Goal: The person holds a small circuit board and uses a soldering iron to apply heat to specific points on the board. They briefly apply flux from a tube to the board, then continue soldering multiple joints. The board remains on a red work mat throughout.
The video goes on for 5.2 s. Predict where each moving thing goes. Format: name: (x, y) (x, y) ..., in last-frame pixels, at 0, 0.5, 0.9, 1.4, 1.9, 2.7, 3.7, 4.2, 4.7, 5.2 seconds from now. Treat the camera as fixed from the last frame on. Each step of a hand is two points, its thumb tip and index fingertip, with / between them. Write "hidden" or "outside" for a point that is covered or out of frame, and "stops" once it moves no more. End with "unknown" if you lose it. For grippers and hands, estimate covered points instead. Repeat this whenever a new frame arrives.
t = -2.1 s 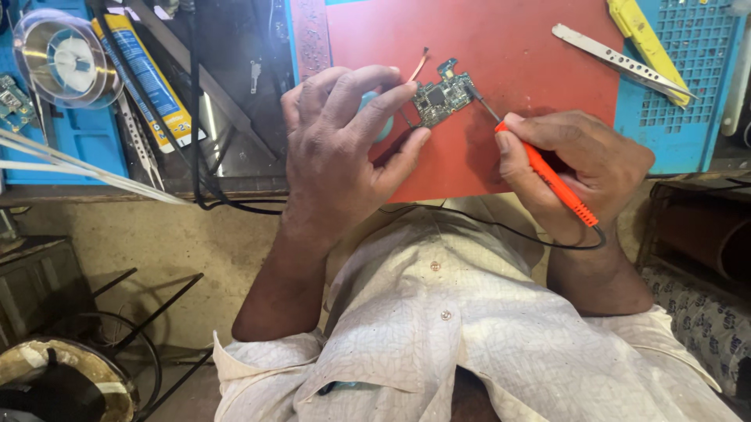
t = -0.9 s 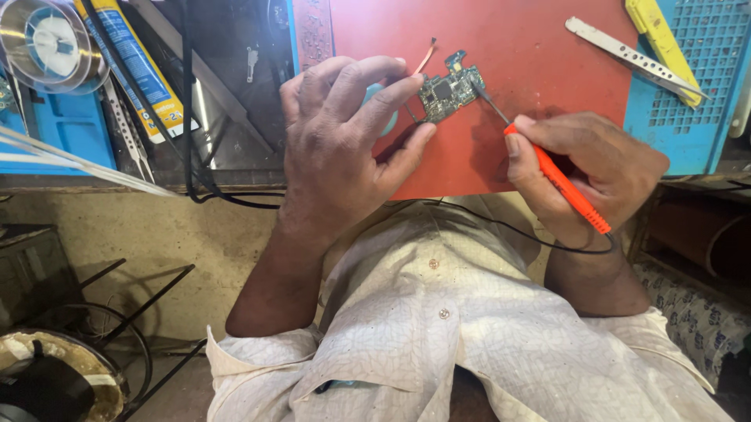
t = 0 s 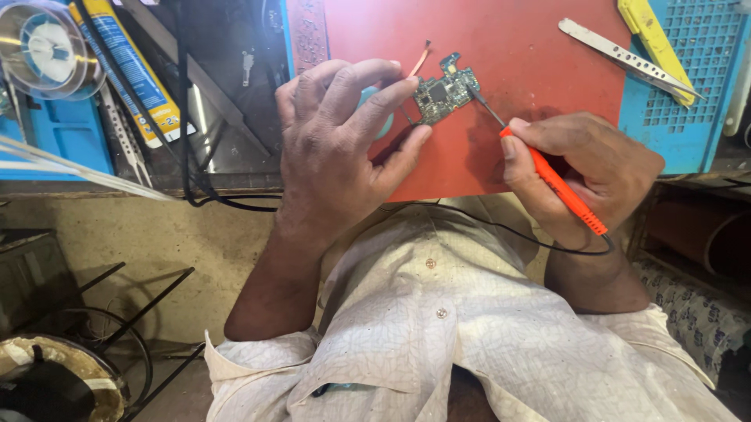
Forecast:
right hand: (510, 138)/(521, 127) (506, 138)/(517, 129) (507, 136)/(519, 125) (508, 137)/(519, 125) (507, 136)/(518, 125) (507, 134)/(519, 123) (507, 134)/(518, 121) (511, 141)/(523, 130) (503, 145)/(516, 132) (499, 152)/(513, 140)

